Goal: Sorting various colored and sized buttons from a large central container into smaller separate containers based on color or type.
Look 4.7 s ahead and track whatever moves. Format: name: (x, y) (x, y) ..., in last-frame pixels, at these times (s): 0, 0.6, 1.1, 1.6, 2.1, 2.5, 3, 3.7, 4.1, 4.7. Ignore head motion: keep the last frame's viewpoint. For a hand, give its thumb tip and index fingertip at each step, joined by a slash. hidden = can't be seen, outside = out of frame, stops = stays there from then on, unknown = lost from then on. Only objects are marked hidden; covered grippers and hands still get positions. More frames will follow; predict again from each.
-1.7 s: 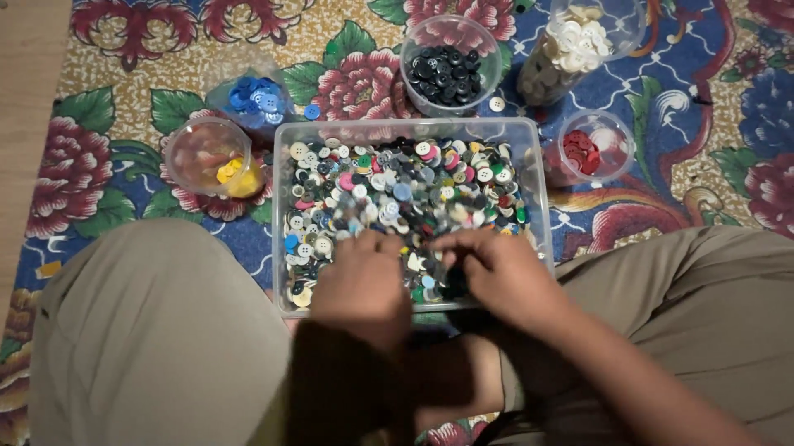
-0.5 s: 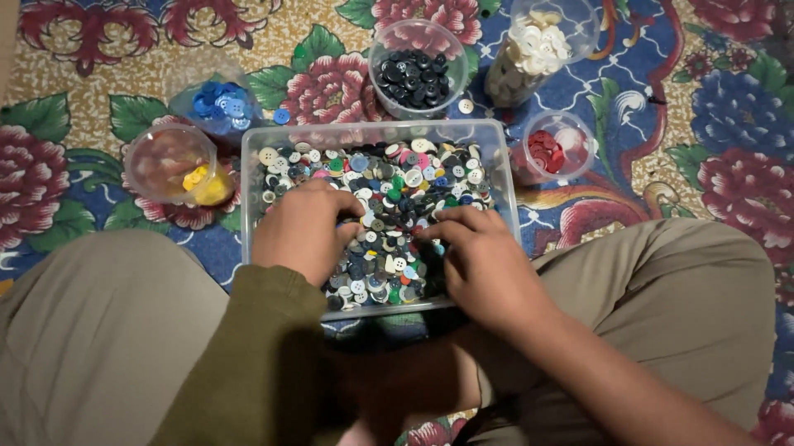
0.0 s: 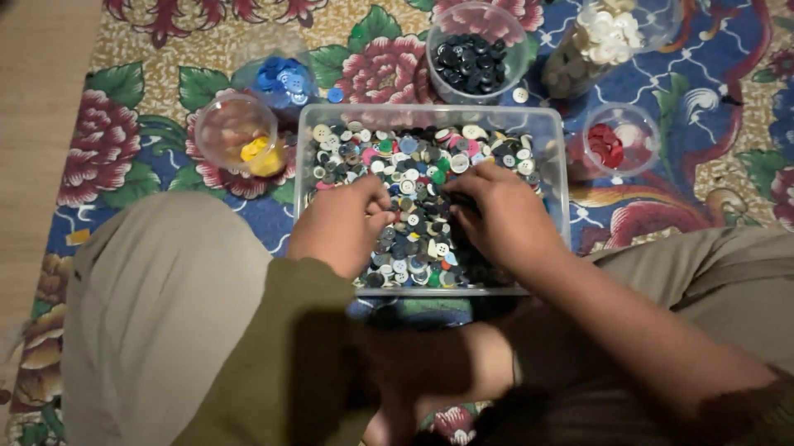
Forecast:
large black button: hidden (416, 228) (414, 220) (458, 220) hidden hidden hidden hidden hidden hidden
left hand: (384, 225)/(383, 214) (377, 224)/(381, 209) (385, 223)/(393, 213) (369, 249)/(367, 235) (360, 231)/(350, 222) (380, 226)/(373, 217) (405, 242)/(413, 226) (419, 247)/(414, 208) (412, 266)/(408, 237) (418, 293)/(416, 268)
right hand: (459, 214)/(451, 197) (431, 234)/(422, 228) (429, 224)/(422, 220) (472, 226)/(460, 222) (503, 96)/(483, 103) (499, 213)/(496, 178) (457, 220)/(435, 175) (489, 226)/(453, 197) (521, 227)/(480, 219) (483, 224)/(468, 198)

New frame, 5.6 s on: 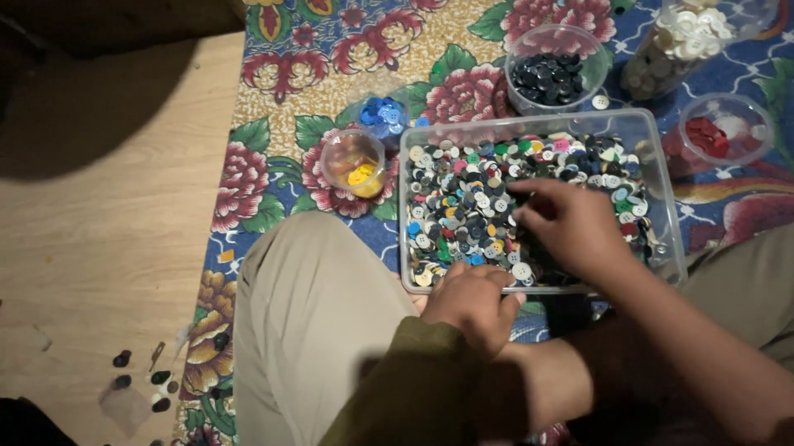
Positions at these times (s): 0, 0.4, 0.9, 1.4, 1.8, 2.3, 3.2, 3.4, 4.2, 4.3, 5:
left hand: (519, 297)/(512, 283) (533, 284)/(530, 281) (507, 251)/(495, 201) (535, 262)/(538, 233) (520, 271)/(521, 241) (516, 279)/(513, 264) (497, 214)/(502, 158) (491, 242)/(508, 196) (483, 253)/(494, 211) (487, 256)/(495, 214) (482, 260)/(487, 219)
right hand: (524, 219)/(515, 194) (547, 209)/(542, 197) (594, 217)/(584, 202) (610, 212)/(597, 200) (617, 203)/(604, 191) (589, 64)/(602, 41) (531, 270)/(518, 248) (562, 263)/(549, 244) (567, 177)/(576, 176) stops

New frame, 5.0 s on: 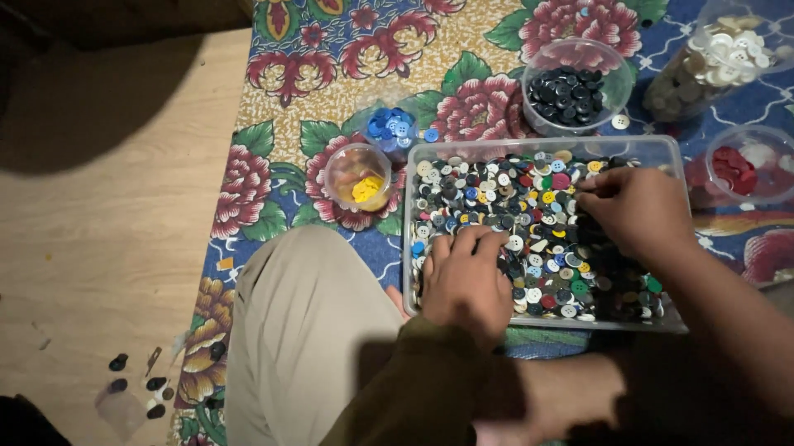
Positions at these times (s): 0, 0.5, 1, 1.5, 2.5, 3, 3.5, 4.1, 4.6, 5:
small yellow button: hidden hidden hidden hidden hidden hidden (562, 229) (583, 239) (566, 246) (565, 255)
left hand: (495, 281)/(502, 238) (494, 289)/(516, 250) (495, 261)/(498, 227) (487, 253)/(487, 213) (500, 276)/(503, 242) (498, 278)/(507, 247) (528, 232)/(540, 221) (527, 227)/(533, 220) (561, 259)/(558, 254) (559, 263)/(558, 256)
right hand: (586, 202)/(594, 200) (582, 244)/(578, 242) (573, 257)/(565, 262) (601, 231)/(593, 220) (602, 227)/(589, 228) (622, 97)/(651, 64) (565, 246)/(569, 229) (590, 248)/(591, 229) (581, 256)/(574, 228) (578, 268)/(569, 230)

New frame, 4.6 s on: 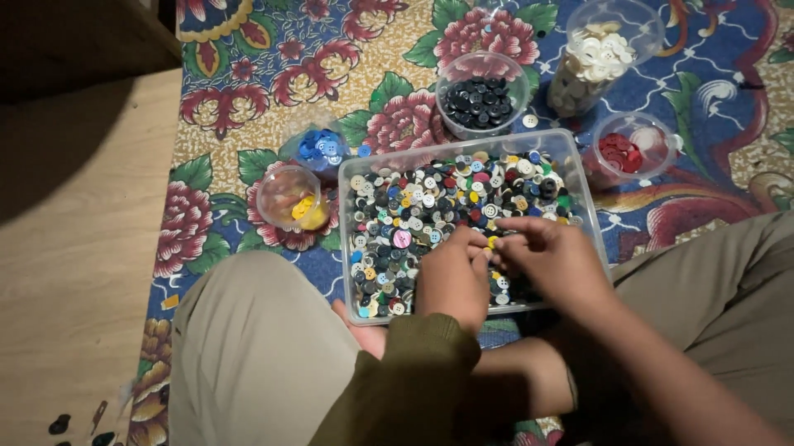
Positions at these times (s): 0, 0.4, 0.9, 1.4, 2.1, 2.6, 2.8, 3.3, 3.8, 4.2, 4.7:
small yellow button: (493, 243) (490, 251) (284, 198) hidden hidden hidden hidden hidden hidden hidden hidden
left hand: (485, 254)/(485, 250) (485, 258)/(485, 252) (288, 207)/(281, 212) (415, 241)/(406, 232) (446, 242)/(403, 215) (428, 246)/(429, 220) (391, 275)/(383, 232) (416, 258)/(415, 231) (393, 238)/(384, 229) (388, 228)/(387, 222) (435, 234)/(435, 227)
right hand: (505, 251)/(497, 227) (502, 261)/(492, 228) (497, 263)/(494, 224) (460, 301)/(461, 310) (512, 277)/(499, 259) (510, 293)/(499, 284) (499, 296)/(489, 289) (491, 294)/(479, 285) (506, 297)/(494, 287) (503, 289)/(492, 282) (456, 242)/(452, 227)

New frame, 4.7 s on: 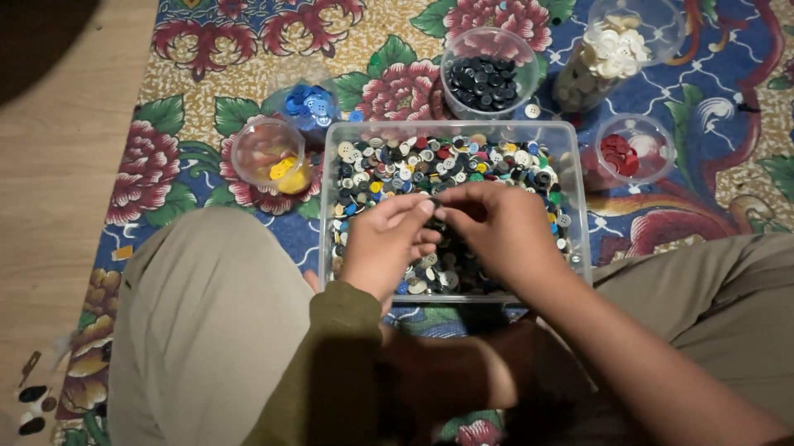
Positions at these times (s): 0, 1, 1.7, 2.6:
left hand: (427, 208)/(426, 202) (421, 251)/(431, 240) (401, 246)/(380, 194) (424, 265)/(424, 216)
right hand: (448, 219)/(445, 203) (481, 189)/(476, 192) (502, 221)/(514, 186) (490, 245)/(482, 221)

